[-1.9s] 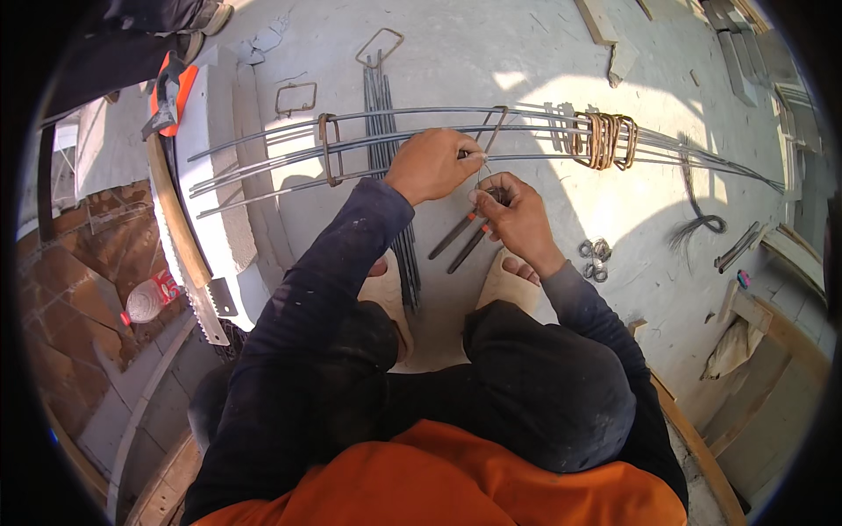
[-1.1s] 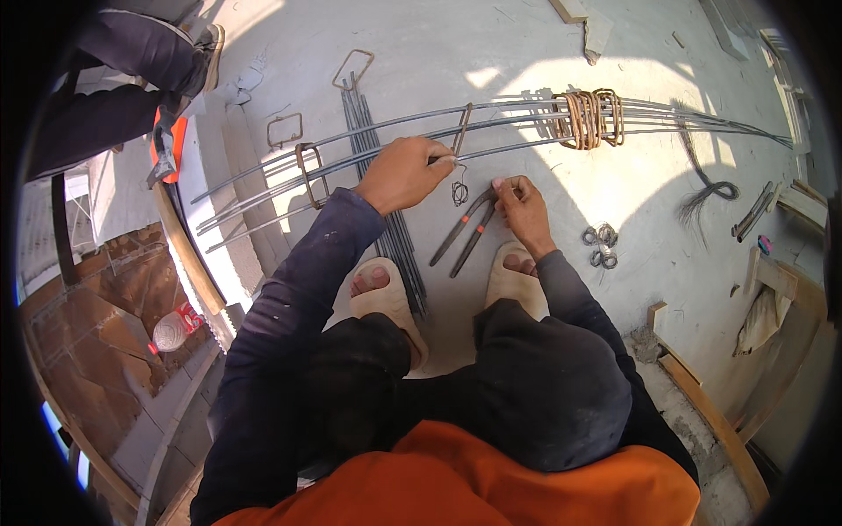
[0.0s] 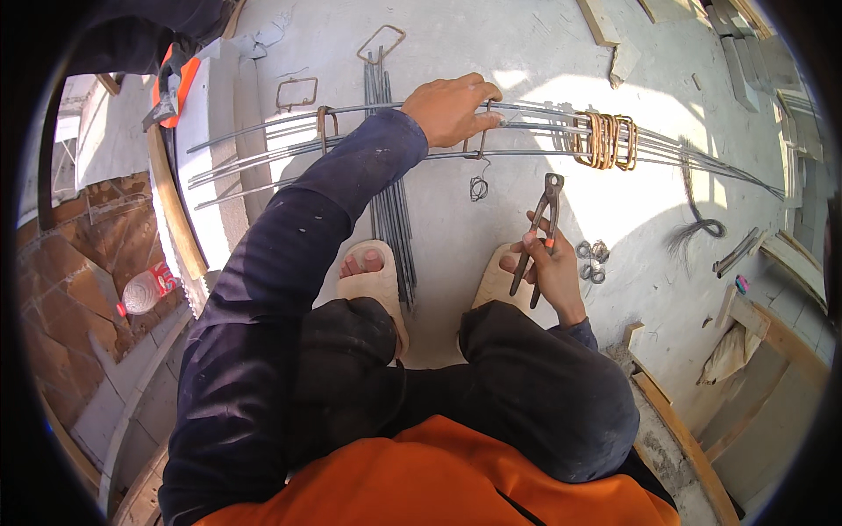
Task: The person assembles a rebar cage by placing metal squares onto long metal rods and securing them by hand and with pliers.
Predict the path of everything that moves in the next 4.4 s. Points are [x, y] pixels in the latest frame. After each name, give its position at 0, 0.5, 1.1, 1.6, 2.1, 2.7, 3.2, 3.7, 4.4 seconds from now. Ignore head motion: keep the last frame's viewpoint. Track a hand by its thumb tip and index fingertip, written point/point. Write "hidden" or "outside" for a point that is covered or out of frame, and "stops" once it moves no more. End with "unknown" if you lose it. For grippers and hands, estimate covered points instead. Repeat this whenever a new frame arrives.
pliers with orange-banded handles: [542, 230] [531, 197] [527, 195] [517, 220] [511, 227] [524, 210] [499, 224] [495, 224] [516, 225]
small coil of tie wire: [478, 188] [478, 188] [478, 188] [503, 161] [486, 165] [477, 172] [454, 174] [469, 173] [520, 149]
left hand: [495, 120]/[489, 99] [501, 121]/[495, 101] [508, 123]/[499, 102] [504, 124]/[492, 104] [500, 124]/[490, 105] [495, 121]/[483, 101] [488, 103]/[474, 105] [484, 100]/[473, 102] [490, 120]/[482, 101]
right hand: [530, 236]/[528, 224] [536, 217]/[550, 178] [529, 218]/[547, 193] [506, 250]/[530, 234] [536, 217]/[500, 233] [529, 240]/[551, 205] [488, 247]/[486, 240] [487, 237]/[478, 241] [525, 241]/[511, 233]

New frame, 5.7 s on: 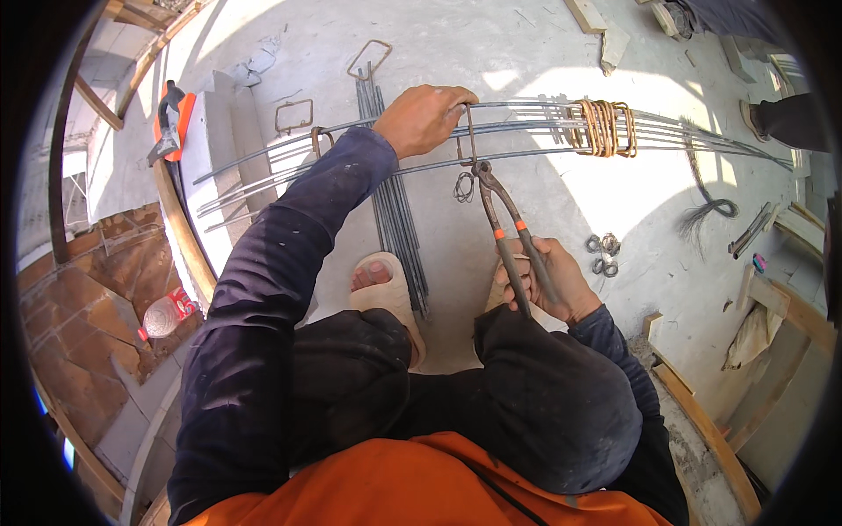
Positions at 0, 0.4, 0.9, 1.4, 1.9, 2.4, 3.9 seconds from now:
pliers with orange-banded handles: [508, 227] [517, 216] [510, 221] [503, 223] [506, 213] [537, 214] [560, 225]
small coil of tie wire: [464, 187] [483, 185] [483, 185] [483, 185] [485, 185] [494, 183] hidden
left hand: [458, 108]/[470, 99] [453, 114]/[467, 101] [464, 111]/[479, 85] [470, 207]/[471, 175] [480, 198]/[479, 190] [459, 198]/[459, 194] [440, 112]/[448, 100]
right hand: [530, 236]/[497, 245] [523, 249]/[544, 207] [538, 225]/[501, 247] [501, 259]/[500, 238] [503, 243]/[503, 238] [538, 240]/[536, 231] [605, 136]/[599, 138]

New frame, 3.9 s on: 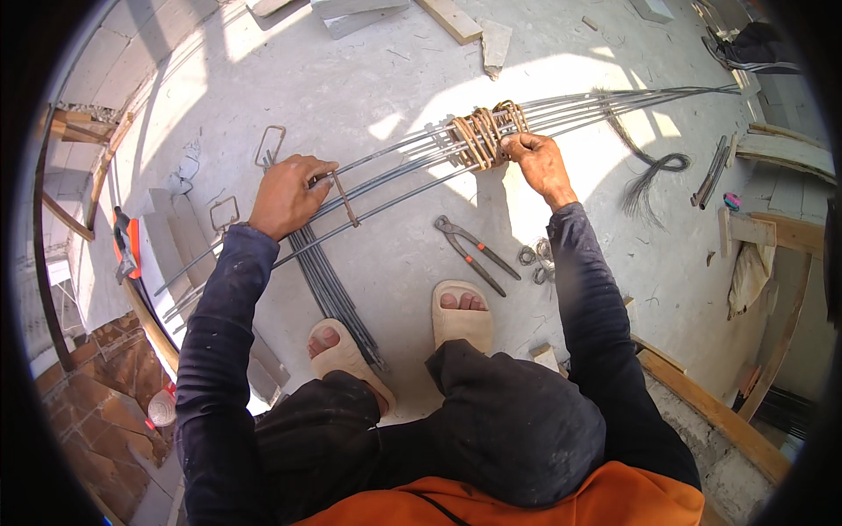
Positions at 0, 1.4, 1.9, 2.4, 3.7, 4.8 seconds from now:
right hand: [502, 143]/[502, 146] [531, 132]/[530, 137] [550, 115]/[558, 119] [518, 127]/[526, 126] [548, 121]/[546, 115] [547, 110]/[540, 102]

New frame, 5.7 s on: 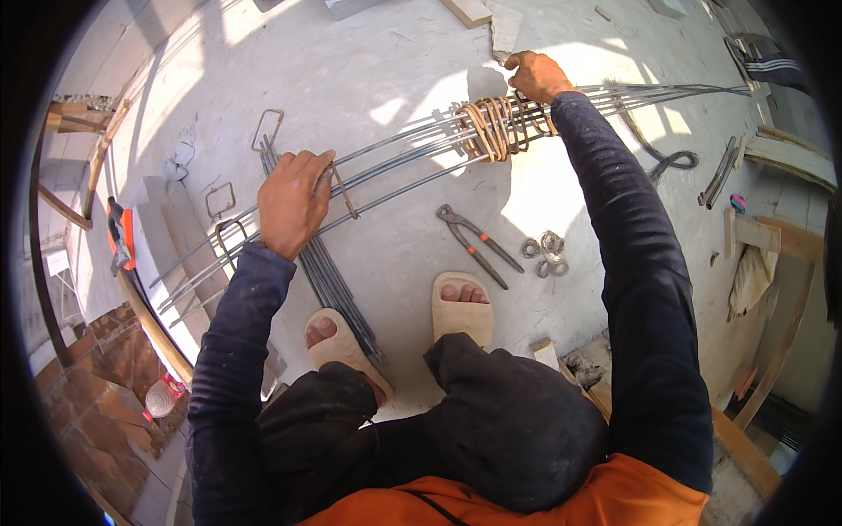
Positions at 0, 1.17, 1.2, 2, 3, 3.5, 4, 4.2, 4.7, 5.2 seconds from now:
small coil of tie wire: hidden hidden hidden [332, 146] [403, 181] [393, 164] [416, 224] [408, 225] [415, 234] [400, 214]
bunch of rusty metal squares: [505, 126] [523, 125] [520, 126] stops
left hand: [323, 178]/[330, 154] [330, 173]/[338, 155] [331, 172]/[339, 154] [336, 175]/[319, 103] [359, 198]/[355, 189] [314, 129]/[307, 138] [345, 164]/[344, 171] [336, 154]/[333, 179] [319, 152]/[326, 146] [330, 159]/[341, 159]
right hand: [510, 74]/[509, 63] [517, 142]/[515, 135] [504, 146]/[500, 140] [374, 184]/[378, 160] [410, 123]/[393, 134] [391, 135]/[391, 146] [400, 235]/[401, 215] [389, 222]/[388, 209] [388, 204]/[388, 221] [373, 188]/[370, 202]

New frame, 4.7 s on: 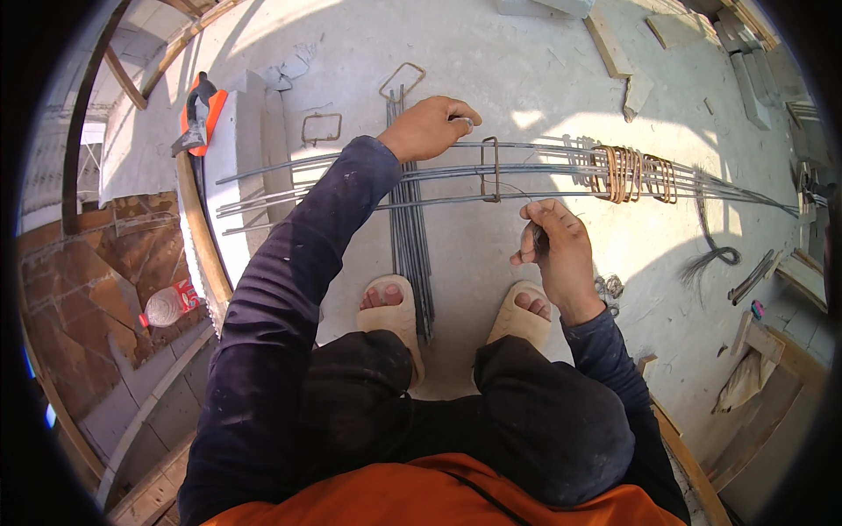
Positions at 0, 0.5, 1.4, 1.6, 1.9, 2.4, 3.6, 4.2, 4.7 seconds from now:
small coil of tie wire: [538, 238] [525, 213] [504, 204] [509, 203] [527, 184] [531, 114] [507, 180] [502, 84] [482, 87]
left hand: [469, 127]/[470, 123] [472, 137]/[475, 142] [486, 135]/[494, 130] [486, 134]/[491, 134] [489, 133]/[491, 134] [487, 134]/[486, 133] [494, 135]/[495, 142] [495, 132]/[489, 124] [483, 124]/[480, 117]
right hand: [535, 203]/[526, 218] [526, 184]/[515, 194] [487, 197]/[489, 197] [486, 197]/[490, 205] [508, 180]/[511, 184] [512, 120]/[517, 124] [498, 177]/[500, 170] [489, 92]/[494, 82] [494, 137]/[499, 134]

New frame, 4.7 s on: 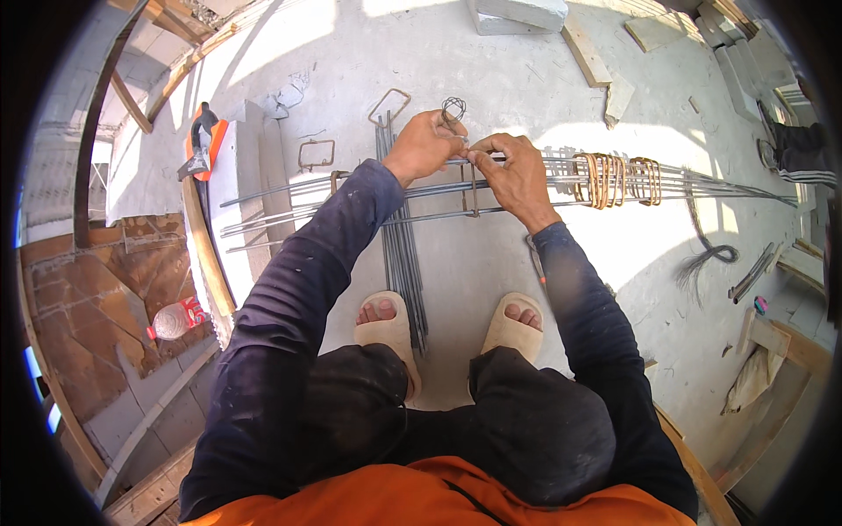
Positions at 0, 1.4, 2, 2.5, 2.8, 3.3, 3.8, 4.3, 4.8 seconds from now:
pliers with orange-banded handles: [539, 270] [558, 285] [541, 111] [508, 107] [519, 120] [507, 107] [507, 121] [491, 119] [503, 79]
small coil of tie wire: [454, 109] [508, 165] [508, 165] [508, 165] [508, 165] [493, 174] [446, 152] [415, 155] hidden
left hand: [462, 144]/[460, 137] [467, 145]/[475, 137] [466, 175]/[478, 147] [476, 175]/[473, 161] [480, 176]/[476, 162] [513, 143]/[517, 118] [537, 140]/[528, 139] [528, 137]/[516, 139] [546, 120]/[539, 127]
right hand: [473, 155]/[478, 152] [557, 295]/[550, 290] [595, 110]/[557, 88] [547, 89]/[503, 89] [543, 107]/[539, 84] [538, 89]/[536, 74] [548, 87]/[503, 65] [521, 76]/[472, 61] [537, 73]/[525, 45]

